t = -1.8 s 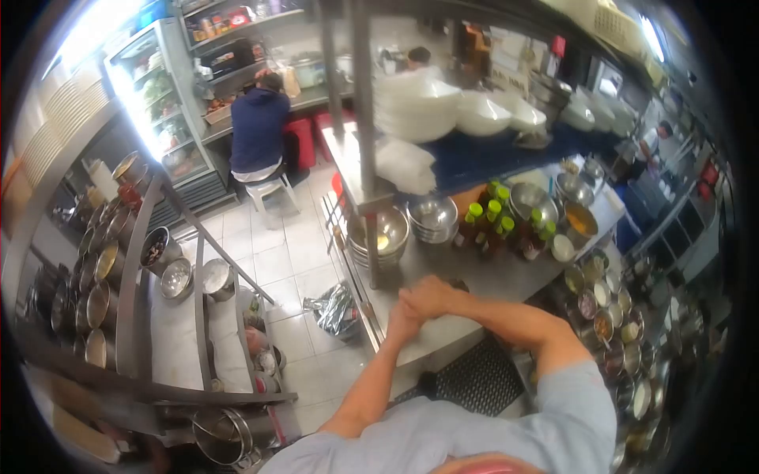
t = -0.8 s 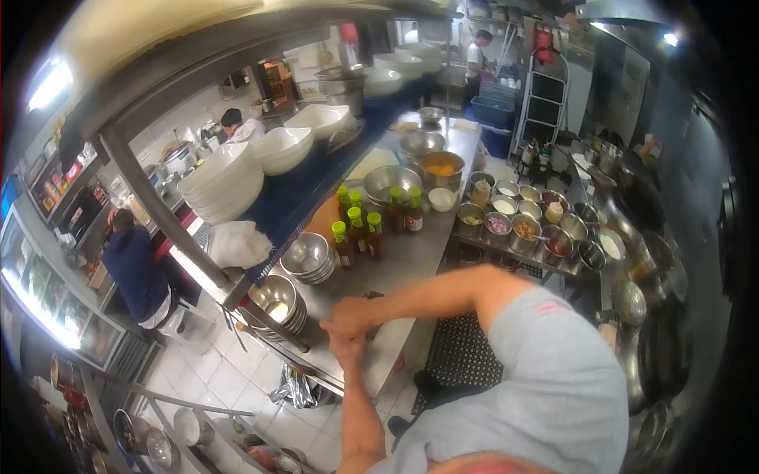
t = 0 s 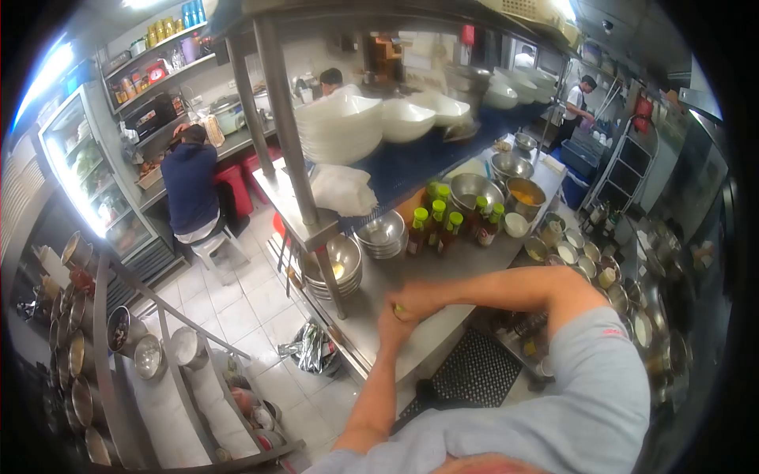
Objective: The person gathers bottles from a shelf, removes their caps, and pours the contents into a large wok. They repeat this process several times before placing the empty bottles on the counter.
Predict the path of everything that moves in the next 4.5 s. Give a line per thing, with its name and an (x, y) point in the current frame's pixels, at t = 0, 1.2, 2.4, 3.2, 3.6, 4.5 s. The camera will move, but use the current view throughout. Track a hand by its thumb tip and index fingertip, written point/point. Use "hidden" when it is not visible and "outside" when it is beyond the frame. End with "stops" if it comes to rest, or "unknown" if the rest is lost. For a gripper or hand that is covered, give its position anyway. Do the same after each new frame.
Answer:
brown sauce bottle: (398, 318) (399, 315) (367, 304) stops
brown sauce bottle: (416, 238) (416, 238) (416, 238) (415, 236) (477, 311) (548, 421)
lime green bottle cap: (398, 309) (398, 305) (392, 281) hidden hidden hidden
lime green bottle cap: (420, 217) (420, 217) (420, 217) (419, 217) (497, 257) (577, 388)
dark cloth rag: (430, 296) (430, 296) (430, 296) (464, 267) (460, 274) (460, 274)
left hand: (415, 313)/(399, 300) (413, 307)/(396, 301) (375, 321)/(352, 316) (427, 220)/(415, 217) (496, 257)/(495, 237) (566, 398)/(584, 331)
right hand: (398, 317)/(396, 307) (402, 316)/(390, 304) (400, 286)/(399, 274) (458, 285)/(459, 272) (480, 351)/(439, 324) (546, 433)/(514, 417)

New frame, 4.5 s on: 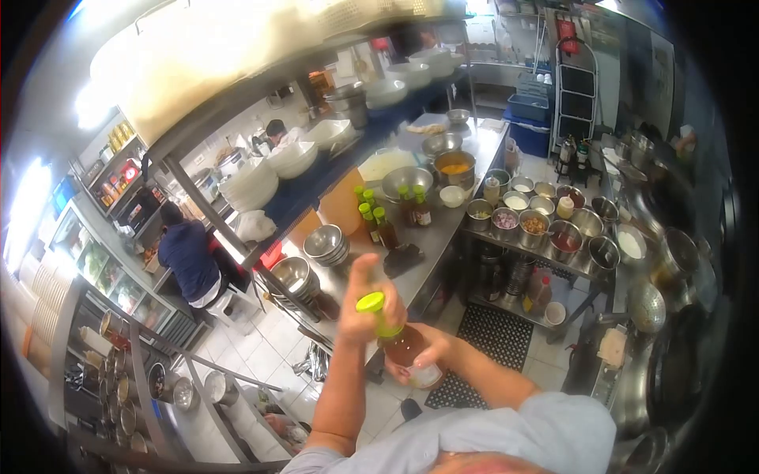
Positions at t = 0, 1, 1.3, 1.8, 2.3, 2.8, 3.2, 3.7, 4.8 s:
brown sauce bottle: (407, 350) (374, 272) (366, 290) (388, 292) (374, 264) stops
brown sauce bottle: (387, 233) (387, 233) (387, 233) (387, 233) (387, 233) (386, 231) (391, 224) (360, 328) (312, 269)
lime green bottle cap: (374, 307) (354, 226) (304, 225) (352, 283) (339, 287) (331, 284) stops
lime green bottle cap: (379, 214) (379, 214) (379, 214) (379, 214) (379, 214) (380, 216) (381, 197) (304, 290) (264, 233)
left hand: (375, 318)/(377, 261) (350, 210)/(341, 212) (280, 200)/(289, 196) (340, 275)/(346, 270) (338, 279)/(339, 277) (353, 302)/(358, 300) (348, 277)/(349, 275) (341, 270)/(344, 262) (273, 219)/(260, 213)
right hand: (420, 365)/(384, 351) (368, 299)/(375, 260) (359, 319)/(362, 284) (380, 307)/(385, 288) (371, 278)/(372, 254) (377, 238)/(385, 218) (386, 235)/(385, 219) (366, 349)/(341, 321) (302, 290)/(309, 254)

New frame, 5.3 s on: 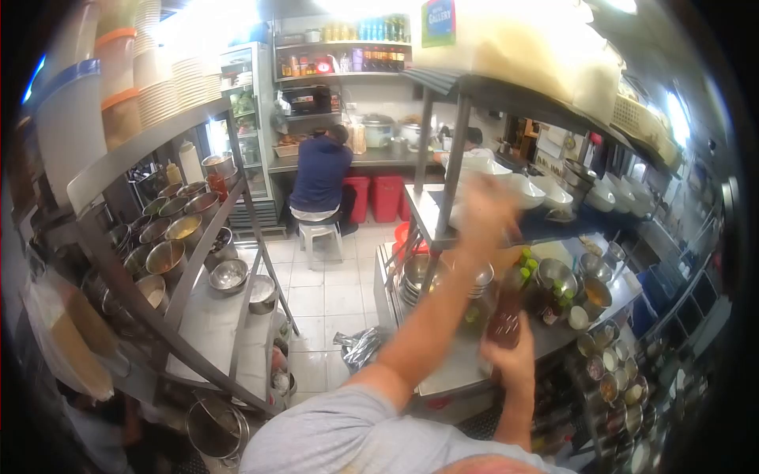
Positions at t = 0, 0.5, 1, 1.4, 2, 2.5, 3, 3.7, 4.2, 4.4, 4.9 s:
brown sauce bottle: (505, 322) (498, 368) (488, 343) stops
brown sauce bottle: (514, 292) (514, 292) (514, 292) (514, 292) (551, 307) (503, 400) (504, 353) (502, 381) (507, 339) stops
brown sauce bottle: (554, 311) (554, 311) (554, 311) (554, 311) (554, 311) (554, 311) (554, 311) (554, 311) (554, 311) (554, 311) (568, 327)
lime green bottle cap: (479, 308) (449, 343) (467, 333) (452, 322) (463, 313) stops
lime green bottle cap: (524, 274) (524, 274) (524, 274) (524, 274) (563, 278) (535, 358) (539, 283) (412, 380) (466, 332) (467, 322) (471, 320)
lime green bottle cap: (567, 295) (567, 295) (567, 295) (567, 295) (567, 295) (567, 295) (567, 295) (567, 295) (567, 295) (567, 295) (583, 307)
left hand: (516, 190)/(501, 180) (449, 337)/(448, 329) (464, 341)/(458, 332) (450, 335)/(442, 325) (471, 354)/(469, 341) (548, 372)/(549, 358) (545, 281)/(527, 274) (404, 369)/(414, 369) (466, 339)/(461, 326) (465, 332)/(459, 317) (471, 354)/(467, 346)
right hand: (477, 344)/(495, 314) (481, 374)/(500, 360) (477, 354)/(495, 339) (516, 310)/(528, 300) (540, 317)/(541, 305) (479, 418)/(501, 375) (478, 374)/(507, 347) (485, 390)/(503, 378) (498, 350)/(514, 329) (539, 330)/(556, 317) (557, 329)/(565, 325)

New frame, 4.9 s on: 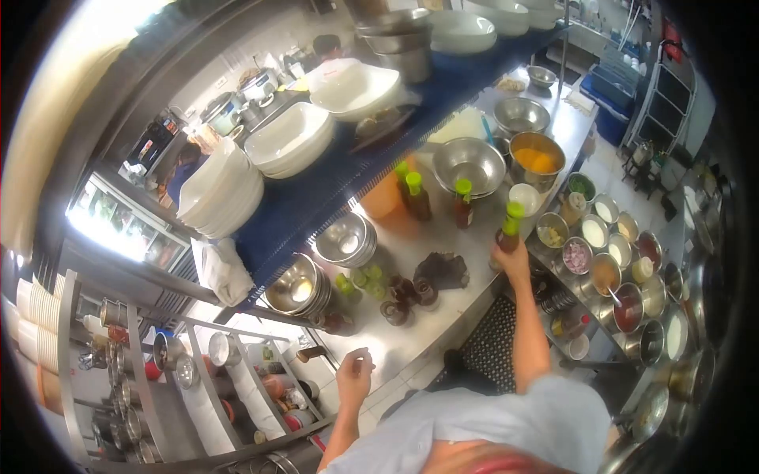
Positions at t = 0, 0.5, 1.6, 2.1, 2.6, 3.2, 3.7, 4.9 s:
brown sauce bottle: (508, 239) outside (360, 447) (341, 473) (364, 452) (416, 403) (423, 317) (407, 308)
brown sauce bottle: (463, 211) (463, 211) (463, 211) (463, 211) (463, 211) (463, 211) (463, 211) (487, 240)
lime green bottle cap: (515, 212) outside (295, 471) outside (125, 397) (330, 411) (370, 331) (367, 305)
lime green bottle cap: (463, 187) (463, 187) (463, 187) (463, 187) (463, 187) (463, 187) (463, 187) (499, 200)
left hand: (371, 360)/(365, 349) outside (330, 471)/(298, 443) outside (104, 409)/(96, 383) (338, 412)/(337, 396) (378, 331)/(367, 321) (421, 324)/(385, 304)
right hand: (491, 250)/(504, 233) outside/(372, 460) (334, 454)/(357, 431) outside/(352, 465) (351, 473)/(369, 440) (395, 415)/(420, 387) (415, 331)/(435, 309) (476, 245)/(486, 226)

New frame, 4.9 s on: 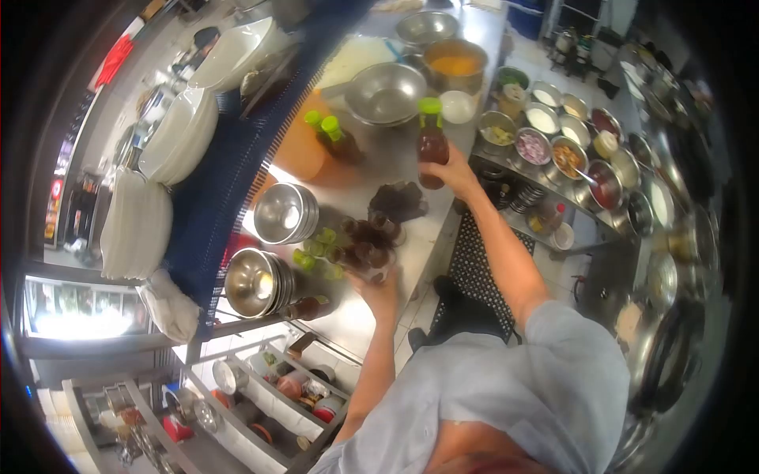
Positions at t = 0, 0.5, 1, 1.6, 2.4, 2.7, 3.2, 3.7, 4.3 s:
brown sauce bottle: (432, 156) outside (344, 455) (410, 437) (419, 414) (425, 339) (372, 289) (365, 279) (365, 279)
brown sauce bottle: (344, 146) (344, 146) (344, 146) (344, 146) (344, 146) (344, 146) (344, 146) (344, 146) (361, 148)
lime green bottle cap: (429, 110) outside outside outside (305, 392) (292, 369) (337, 369) (344, 291) (328, 270)
lime green bottle cap: (331, 126) (331, 126) (331, 126) (331, 126) (331, 126) (331, 126) (331, 126) (331, 126) (347, 126)
left hand: (396, 270)/(351, 264) outside outside/(280, 470) (388, 471)/(356, 467) outside/(212, 451) (255, 356)/(268, 336) (344, 369)/(338, 357) (355, 295)/(337, 290) (354, 326)/(363, 325)
right hand: (421, 166)/(425, 143) outside/(353, 459) (344, 457)/(333, 419) (396, 447)/(399, 411) (408, 434)/(421, 386) (410, 361)/(416, 318) (366, 307)/(381, 280) (414, 201)/(418, 191) (355, 163)/(363, 137)

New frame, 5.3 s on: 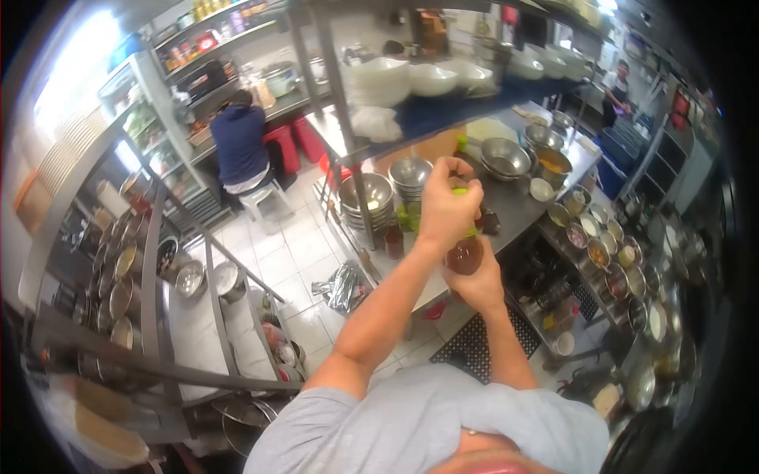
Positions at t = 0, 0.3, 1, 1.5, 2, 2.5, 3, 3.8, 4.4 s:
brown sauce bottle: (464, 252) (464, 276) (437, 257) (440, 252) (440, 252) (429, 246) (433, 224) hidden hidden
brown sauce bottle: (459, 161) (459, 161) (459, 161) (459, 161) (461, 160) (508, 184) (434, 350) (380, 294) (414, 303)
lime green bottle cap: (461, 199) (334, 145) (382, 291) (416, 258) (413, 237) (413, 237) hidden hidden hidden
lime green bottle cap: (465, 142) (465, 142) (465, 142) (465, 142) (489, 148) (517, 157) (443, 294) (368, 284) (255, 203)
left hand: (476, 184)/(472, 175) (322, 136)/(314, 117) (387, 304)/(378, 295) (417, 265)/(409, 257) (414, 261)/(408, 253) (435, 264)/(417, 250) (442, 318)/(476, 296) (368, 215)/(354, 215) (229, 197)/(241, 181)
right hand: (440, 271)/(459, 238) (445, 307)/(449, 272) (424, 272)/(446, 253) (485, 259)/(488, 269) (455, 163)/(463, 149) (502, 186)/(510, 174) (435, 370)/(421, 338) (367, 315)/(381, 269) (400, 318)/(413, 290)

